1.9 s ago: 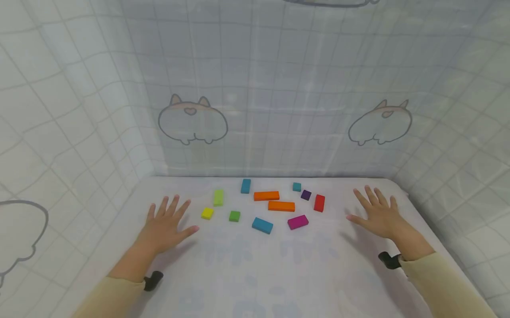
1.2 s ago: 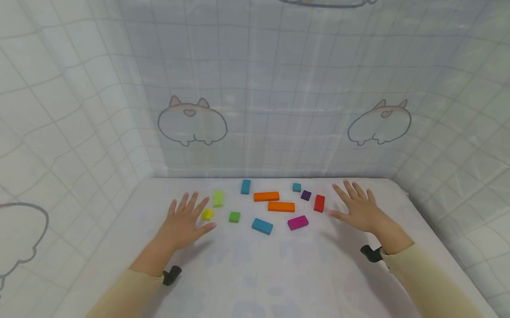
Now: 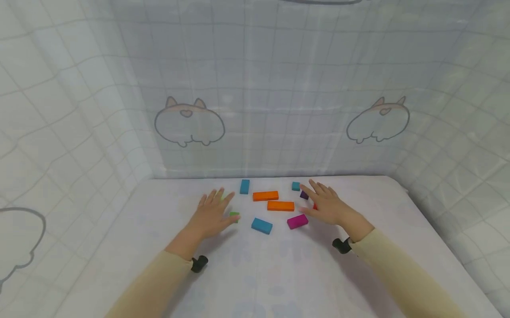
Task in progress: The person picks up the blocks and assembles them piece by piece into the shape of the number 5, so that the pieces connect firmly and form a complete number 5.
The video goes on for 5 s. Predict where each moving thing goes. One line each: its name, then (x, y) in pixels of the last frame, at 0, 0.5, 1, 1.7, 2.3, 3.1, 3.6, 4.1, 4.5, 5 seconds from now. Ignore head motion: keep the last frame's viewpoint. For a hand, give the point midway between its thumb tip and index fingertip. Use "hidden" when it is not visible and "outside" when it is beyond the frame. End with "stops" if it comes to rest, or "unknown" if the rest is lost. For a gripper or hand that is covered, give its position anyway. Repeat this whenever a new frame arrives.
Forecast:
left hand: (228, 205) (235, 201) (239, 194) (239, 186) (239, 185) (240, 187) (242, 190) (241, 188) (242, 189) (245, 193)
right hand: (294, 198) (281, 195) (272, 191) (269, 189) (265, 193) (266, 196) (268, 195) (268, 193) stops

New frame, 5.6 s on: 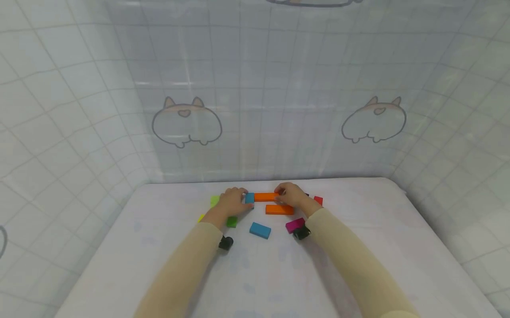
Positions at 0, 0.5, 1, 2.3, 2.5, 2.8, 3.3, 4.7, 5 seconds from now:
small teal square block: hidden hidden hidden (293, 184) (293, 184) (291, 185) (288, 189) (282, 191) (282, 191)
right hand: (268, 197) (268, 196) (268, 192) (287, 184) (287, 184) (286, 185) (284, 189) (276, 192) (276, 192)

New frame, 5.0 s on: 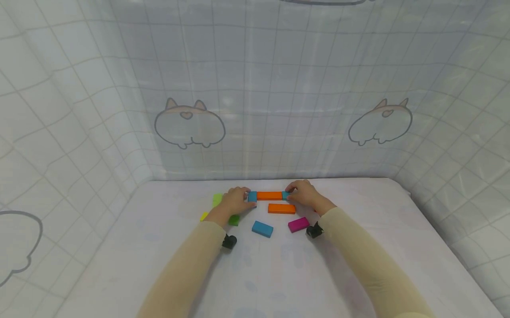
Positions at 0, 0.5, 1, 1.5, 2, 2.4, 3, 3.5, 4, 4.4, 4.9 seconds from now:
left hand: (246, 198) (245, 198) (246, 198) (244, 196) (246, 202) (249, 211) (253, 225) (253, 229) (250, 225) (248, 223) (246, 221)
right hand: (280, 196) (280, 196) (280, 196) (280, 194) (281, 196) (283, 202) (284, 209) (285, 209) (284, 212) stops

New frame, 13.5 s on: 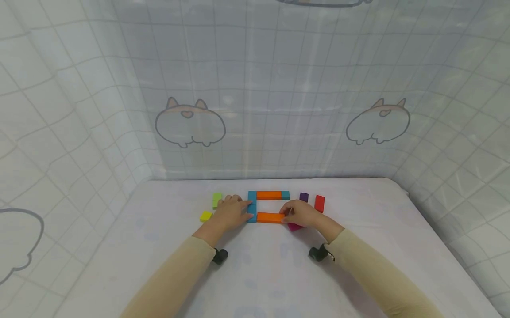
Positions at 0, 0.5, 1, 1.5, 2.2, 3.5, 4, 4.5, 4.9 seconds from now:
small purple square block: (304, 197) (304, 197) (304, 197) (304, 197) (304, 197) (303, 199) (296, 206) (290, 212) (289, 214)
right hand: (274, 220) (274, 220) (273, 220) (276, 212) (291, 198) (296, 198) (289, 206) (283, 213) (282, 214)

